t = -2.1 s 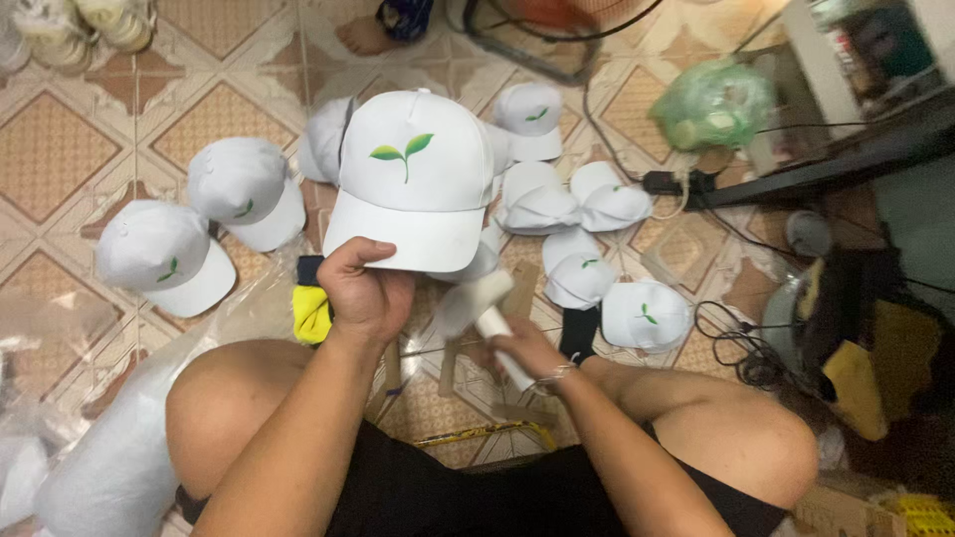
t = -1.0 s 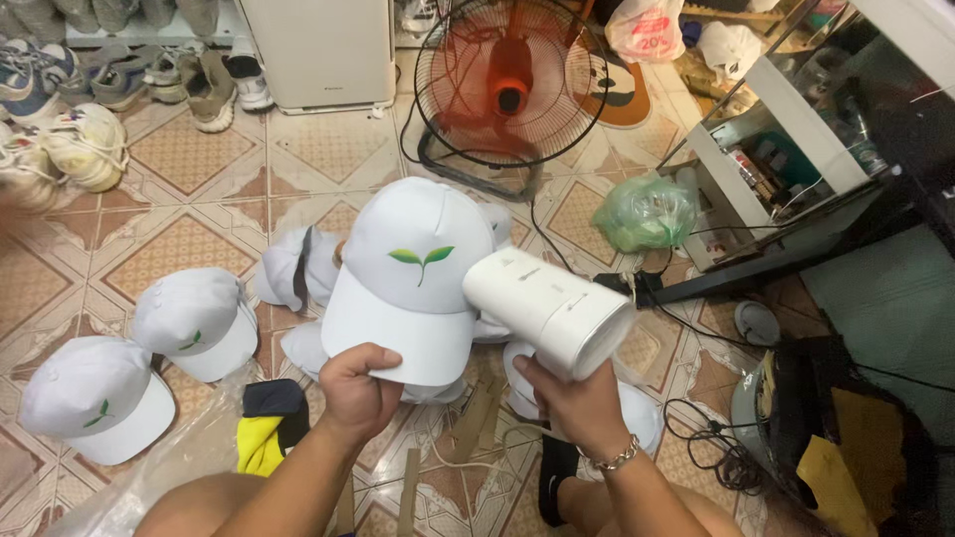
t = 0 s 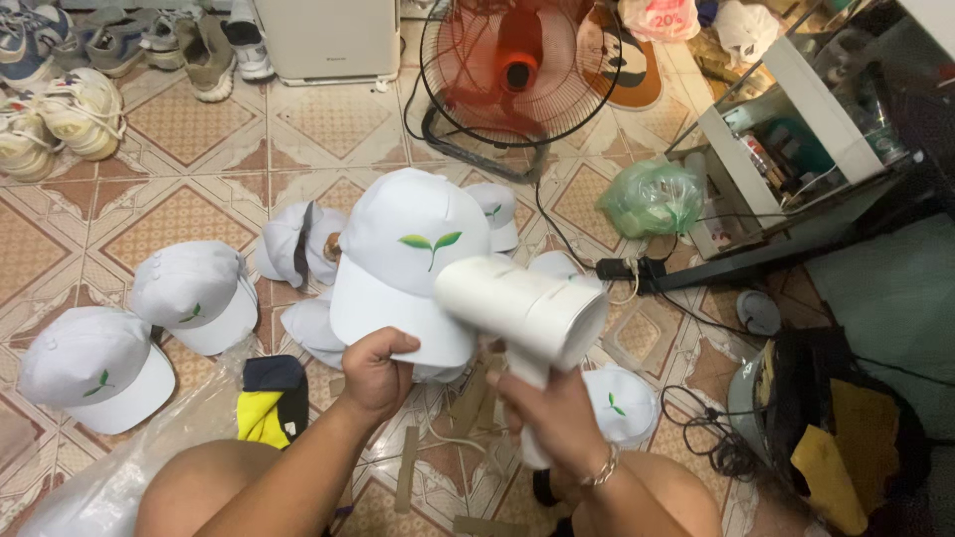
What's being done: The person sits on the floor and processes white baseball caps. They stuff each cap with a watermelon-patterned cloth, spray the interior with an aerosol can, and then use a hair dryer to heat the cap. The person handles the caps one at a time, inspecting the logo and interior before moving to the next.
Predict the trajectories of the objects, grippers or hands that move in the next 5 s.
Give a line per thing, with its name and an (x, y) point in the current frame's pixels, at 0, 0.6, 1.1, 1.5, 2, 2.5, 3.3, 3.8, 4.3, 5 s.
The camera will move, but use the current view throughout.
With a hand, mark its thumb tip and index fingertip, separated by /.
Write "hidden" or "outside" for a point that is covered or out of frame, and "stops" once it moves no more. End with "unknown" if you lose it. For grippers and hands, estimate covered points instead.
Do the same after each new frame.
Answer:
white handheld steamer (hair dryer style): (522, 310) (556, 287) (530, 309) (513, 318) (528, 300) (552, 282) (562, 278) (517, 319) (545, 293) (543, 293)
left hand: (404, 341)/(422, 307) (399, 345)/(414, 305) (394, 344)/(406, 296) (395, 344)/(410, 297) (395, 344)/(410, 328) (397, 350)/(411, 337) (386, 346)/(394, 341) (378, 343)/(396, 290) (378, 348)/(397, 293) (396, 347)/(406, 342)
right hand: (499, 373)/(512, 336) (513, 352)/(520, 335) (497, 373)/(504, 354) (492, 380)/(511, 337) (508, 364)/(521, 340) (518, 350)/(526, 335) (530, 346)/(536, 332) (509, 374)/(512, 330) (503, 362)/(511, 347) (511, 367)/(514, 347)

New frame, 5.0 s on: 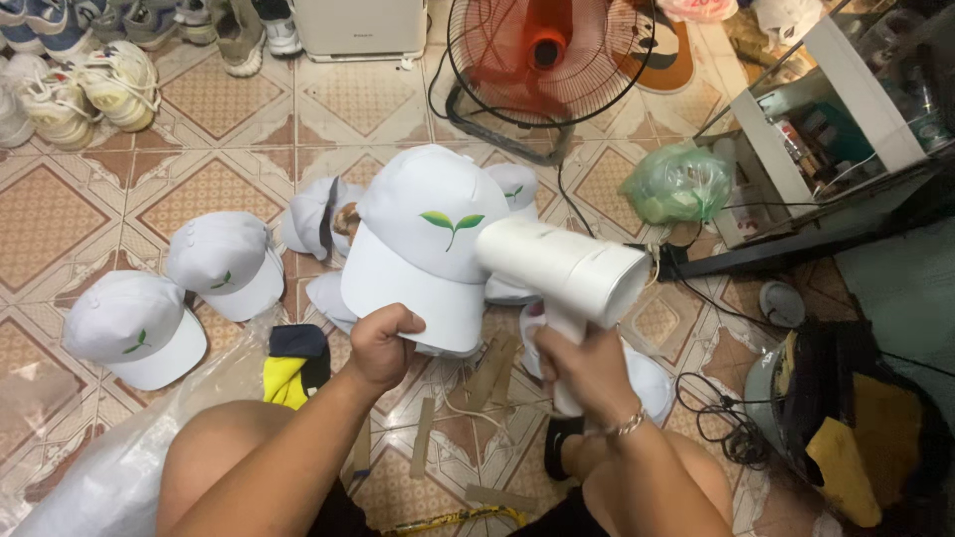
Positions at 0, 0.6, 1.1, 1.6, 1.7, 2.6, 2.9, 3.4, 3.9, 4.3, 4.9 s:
white baseball cap with green sprout logo: (425, 246) (431, 251) (444, 260) (442, 272) (439, 274) (464, 266) (467, 272) (470, 247) (463, 261) (464, 276) (471, 281)
white handheld steamer (hair dryer style): (563, 273) (547, 309) (626, 248) (611, 255) (604, 274) (730, 272) (731, 277) (582, 287) (554, 294) (563, 293) (521, 356)
left hand: (414, 321)/(424, 316) (402, 327)/(412, 319) (399, 325)/(393, 336) (376, 336)/(408, 295) (377, 338)/(409, 298) (418, 303)/(440, 282) (425, 295)/(448, 272) (451, 332)/(456, 315) (449, 342)/(460, 306) (453, 345)/(462, 315) (448, 339)/(453, 316)
right hand: (527, 344)/(530, 325) (538, 366)/(558, 317) (604, 324)/(607, 303) (609, 328)/(605, 292) (596, 344)/(592, 309) (693, 361)/(676, 334) (699, 370)/(677, 340) (569, 347)/(576, 316) (554, 353)/(560, 325) (569, 340)/(572, 294) (554, 379)/(553, 355)

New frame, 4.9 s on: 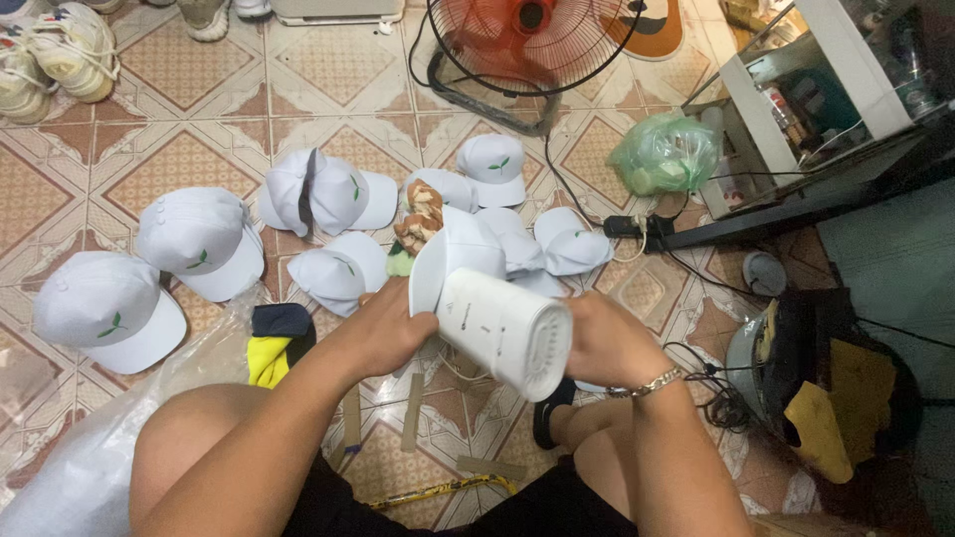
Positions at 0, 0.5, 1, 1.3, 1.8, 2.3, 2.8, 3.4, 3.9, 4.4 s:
white baseball cap with green sprout logo: (451, 254) (447, 252) (445, 255) (442, 252) (446, 237) (456, 230) (453, 232) (437, 219) (444, 225) (441, 230)
white handheld steamer (hair dryer style): (504, 330) (524, 307) (539, 268) (538, 261) (550, 229) (564, 237) (564, 231) (557, 237) (567, 220) (561, 226)
left hand: (429, 315)/(433, 291) (434, 323)/(444, 301) (430, 313)/(435, 295) (432, 317)/(439, 292) (431, 318)/(441, 285) (431, 326)/(447, 273) (430, 326)/(446, 275) (419, 315)/(420, 285) (422, 322)/(432, 294) (420, 323)/(429, 292)
right hand: (539, 351)/(537, 328) (554, 337)/(546, 315) (550, 309)/(549, 275) (550, 315)/(554, 272) (530, 301)/(531, 283) (541, 302)/(543, 288) (541, 303)/(539, 292) (546, 308)/(542, 291) (545, 300)/(541, 289) (545, 301)/(549, 283)

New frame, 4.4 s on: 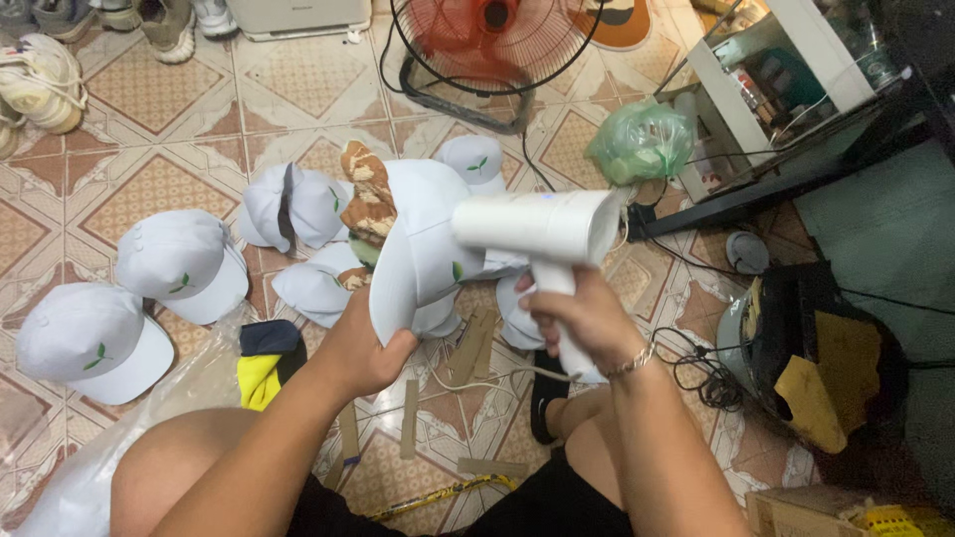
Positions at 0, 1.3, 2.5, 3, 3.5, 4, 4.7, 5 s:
white baseball cap with green sprout logo: (421, 239) (417, 233) (415, 235) (386, 215) (383, 219) (380, 211) (370, 206) (417, 221)
white handheld steamer (hair dryer style): (539, 227) (548, 211) (648, 183) (511, 250) (504, 248) (515, 232) (509, 239) (630, 200)
left hand: (406, 332)/(413, 300) (398, 328)/(396, 290) (371, 300)/(388, 257) (372, 290)/(386, 237) (374, 291)/(388, 243) (379, 292)/(382, 243) (362, 296)/(373, 248) (392, 324)/(409, 286)
right hand: (528, 302)/(531, 284) (529, 296)/(521, 281) (589, 237)/(598, 228) (494, 316)/(498, 302) (482, 311)/(492, 298) (486, 303)/(492, 294) (490, 311)/(493, 302) (562, 250)/(569, 241)

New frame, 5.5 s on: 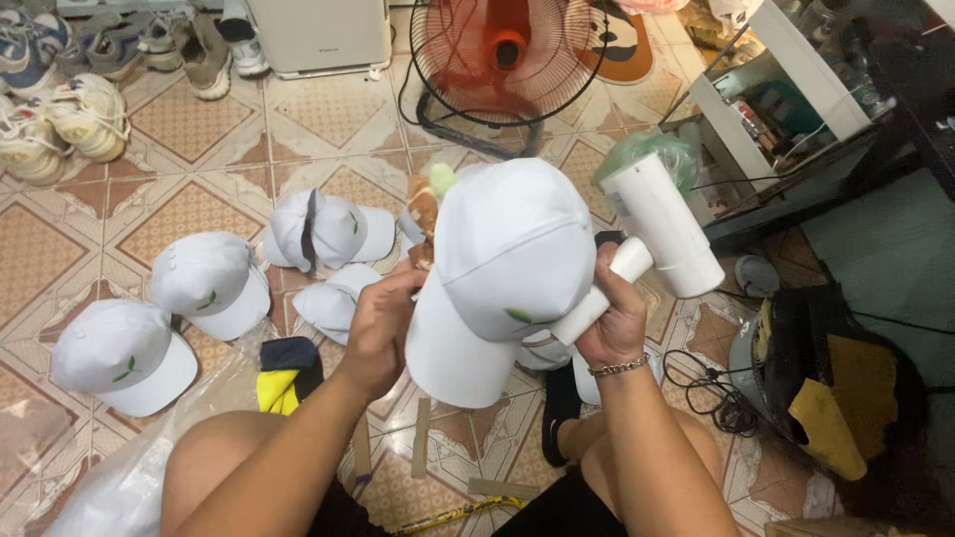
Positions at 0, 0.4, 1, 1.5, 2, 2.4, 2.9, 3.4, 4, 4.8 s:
white baseball cap with green sprout logo: (500, 272) (485, 285) (427, 235) (429, 234) (426, 236) (426, 237) (426, 243) (503, 271) (496, 292) (436, 257)
white handheld steamer (hair dryer style): (660, 227) (608, 226) (531, 269) (533, 271) (545, 265) (542, 267) (521, 283) (628, 225) (615, 236) (535, 275)
left hand: (416, 298)/(442, 294) (434, 286)/(445, 288) (415, 261)/(420, 267) (415, 265)/(421, 273) (418, 269)/(418, 285) (418, 269)/(418, 286) (416, 274)/(417, 290) (445, 307)/(446, 290) (442, 291)/(444, 293) (423, 272)/(417, 281)
right hand: (604, 263)/(600, 266) (563, 268)/(554, 262) (512, 323)/(521, 306) (516, 330)/(521, 308) (524, 325)/(530, 309) (523, 332)/(528, 317) (513, 341)/(515, 316) (592, 257)/(560, 242) (579, 272)/(562, 266) (518, 330)/(526, 318)

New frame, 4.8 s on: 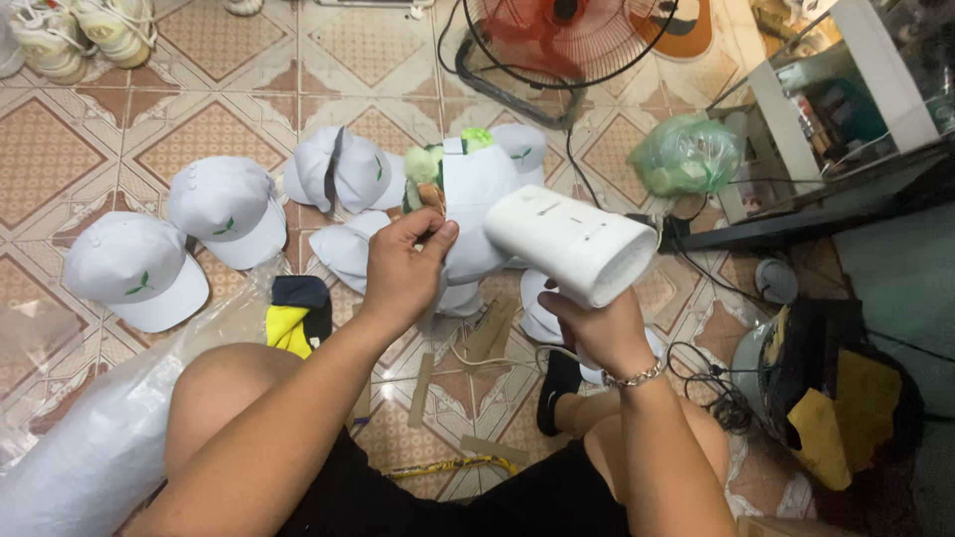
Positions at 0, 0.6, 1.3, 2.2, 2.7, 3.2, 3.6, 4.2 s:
white baseball cap with green sprout logo: (472, 212) (472, 217) (467, 221) (467, 226) (476, 227) (460, 231) (471, 226) (478, 241)
white handheld steamer (hair dryer style): (570, 245) (580, 231) (560, 251) (553, 261) (582, 233) (542, 252) (573, 236) (583, 235)
left hand: (456, 227)/(447, 235) (465, 238)/(452, 246) (465, 239)/(452, 248) (464, 243)/(451, 252) (464, 246)/(449, 257) (453, 247)/(443, 252) (459, 244)/(444, 255) (462, 249)/(446, 264)
right hand: (545, 299)/(554, 287) (550, 291)/(560, 281) (555, 315)/(555, 292) (556, 318)/(555, 295) (564, 300)/(563, 287) (554, 319)/(560, 296) (565, 308)/(566, 289) (576, 311)/(574, 294)

